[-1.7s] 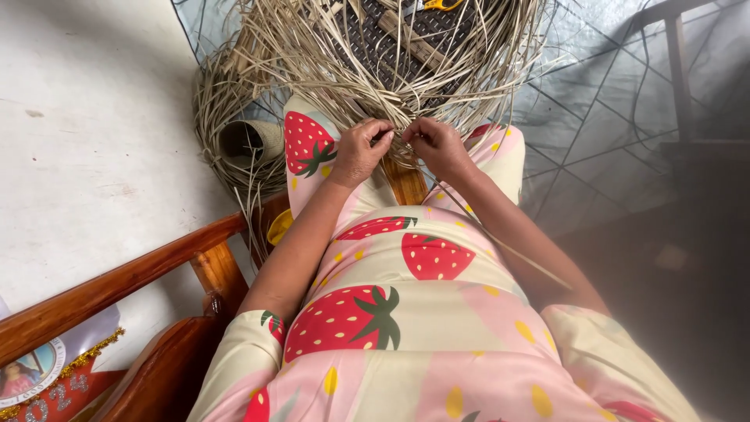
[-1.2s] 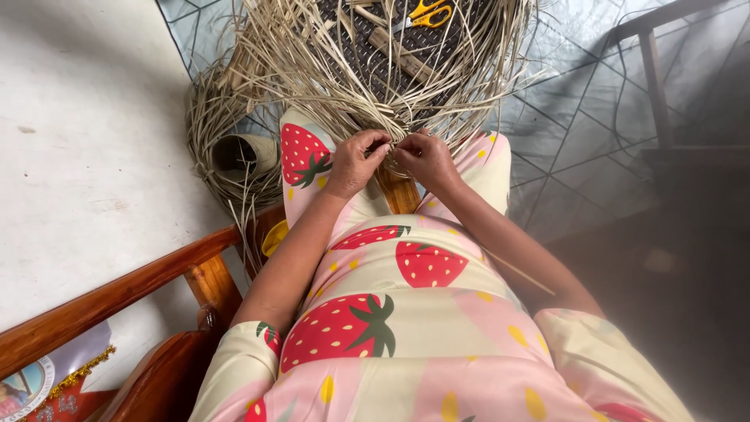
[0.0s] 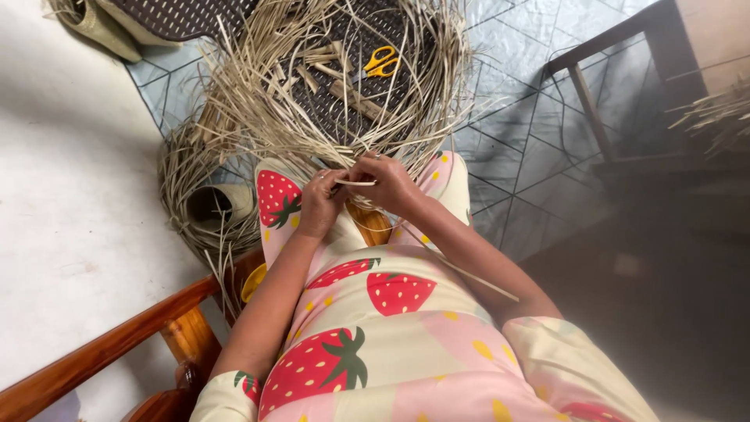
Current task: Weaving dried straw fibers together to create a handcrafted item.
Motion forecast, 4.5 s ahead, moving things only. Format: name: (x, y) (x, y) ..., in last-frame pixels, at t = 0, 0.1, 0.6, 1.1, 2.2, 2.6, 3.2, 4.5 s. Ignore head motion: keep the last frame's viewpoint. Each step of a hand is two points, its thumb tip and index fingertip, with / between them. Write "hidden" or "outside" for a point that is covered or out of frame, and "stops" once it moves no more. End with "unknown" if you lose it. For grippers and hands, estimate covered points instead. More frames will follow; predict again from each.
right hand: (346, 188)/(352, 179) (353, 186)/(357, 174) (366, 197)/(371, 191) (363, 175)/(369, 165) (363, 175)/(361, 174) (361, 175)/(364, 177) (356, 196)/(373, 189) (365, 195)/(377, 185)

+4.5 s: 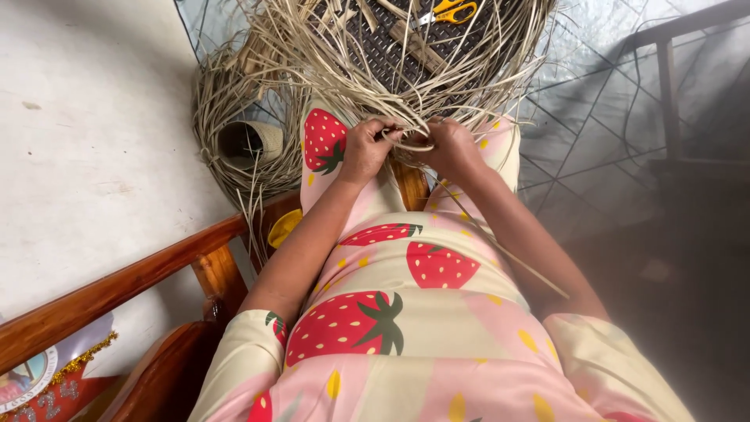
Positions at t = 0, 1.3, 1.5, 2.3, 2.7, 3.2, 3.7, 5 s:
right hand: (410, 156)/(425, 147) (401, 143)/(408, 136) (410, 136)/(421, 120) (410, 147)/(413, 133) (415, 147)/(415, 135) (405, 155)/(423, 141) (404, 150)/(412, 141) (413, 140)/(426, 127)

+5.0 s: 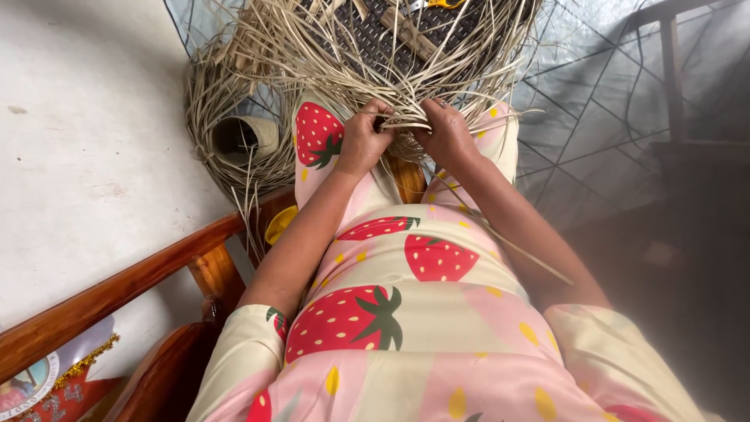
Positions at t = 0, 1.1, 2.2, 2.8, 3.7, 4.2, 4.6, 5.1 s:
right hand: (411, 131)/(424, 117) (408, 129)/(408, 129) (402, 153)/(413, 138) (411, 138)/(424, 127) (418, 134)/(429, 137) (406, 141)/(409, 135) (413, 146)/(411, 140) (406, 128)/(412, 109)

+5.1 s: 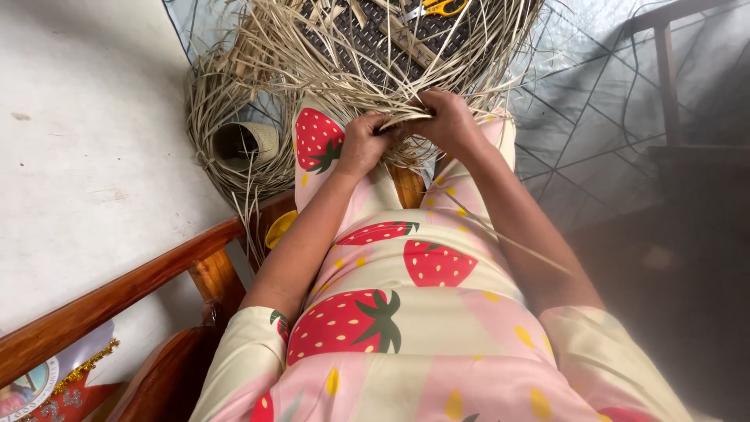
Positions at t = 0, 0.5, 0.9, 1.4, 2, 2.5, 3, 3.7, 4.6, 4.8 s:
right hand: (403, 131)/(409, 113) (406, 129)/(411, 117) (405, 127)/(403, 114) (398, 171)/(413, 162) (413, 153)/(429, 145) (408, 145)/(416, 140) (410, 140)/(413, 126) (403, 161)/(414, 150) (408, 148)/(423, 148) (412, 157)/(428, 149)

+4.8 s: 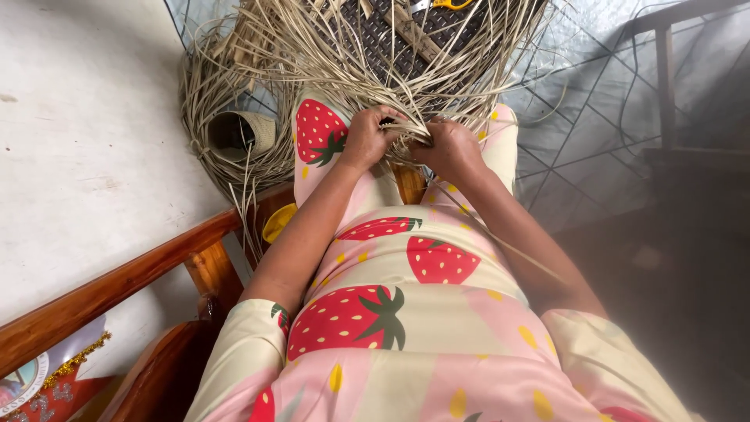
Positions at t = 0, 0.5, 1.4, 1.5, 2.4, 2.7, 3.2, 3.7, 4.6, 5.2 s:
partly woven straw piece with long loose strands: (408, 114) (401, 108) (408, 102) (408, 103) (398, 108) (387, 129) (394, 130) (393, 130) (389, 109) (385, 102)
left hand: (401, 132)/(405, 119) (402, 131)/(401, 128) (411, 130)/(403, 106) (411, 127)/(399, 105) (395, 115)/(394, 110) (321, 37)/(314, 18) (192, 70)/(150, 55) (388, 123)/(361, 140) (398, 120)/(384, 121) (401, 133)/(394, 146)
right hand: (412, 152)/(429, 145) (418, 110)/(426, 103) (416, 139)/(411, 115) (416, 139)/(415, 131) (393, 143)/(417, 148) (393, 177)/(408, 179) (394, 175)/(410, 175) (394, 183)/(413, 167) (541, 162)/(548, 162) (371, 136)/(389, 119)

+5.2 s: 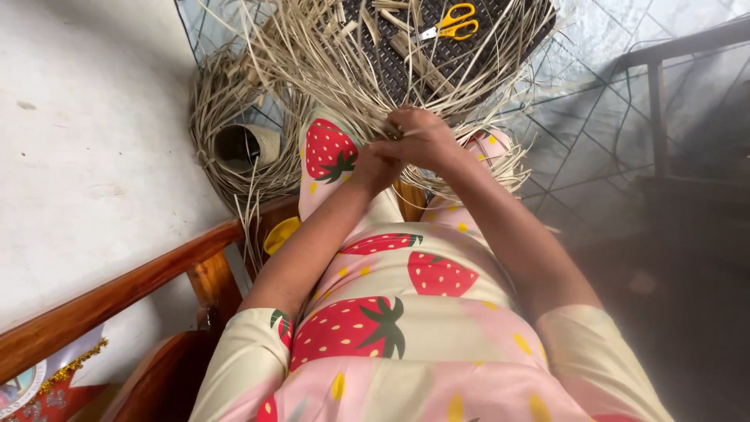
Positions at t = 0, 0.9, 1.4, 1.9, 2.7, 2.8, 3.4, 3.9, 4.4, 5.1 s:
partly woven straw piece with long loose strands: (390, 122) (399, 123) (400, 123) (401, 123) (397, 126) (393, 126) (400, 129) (412, 141) (409, 141) (403, 135)
left hand: (405, 151)/(398, 163) (416, 157)/(414, 151) (402, 138)/(401, 143) (405, 141)/(399, 128) (396, 101)/(399, 97) (387, 73)/(389, 75) (391, 95)/(379, 93) (413, 155)/(405, 142) (411, 146)/(395, 142) (418, 156)/(410, 149)
right hand: (376, 153)/(393, 138) (417, 134)/(413, 129) (411, 133)/(413, 129) (404, 134)/(404, 128) (398, 142)/(403, 139) (398, 146)/(401, 143) (417, 134)/(420, 130) (401, 184)/(410, 180) (402, 189)/(405, 183) (422, 134)/(419, 129)

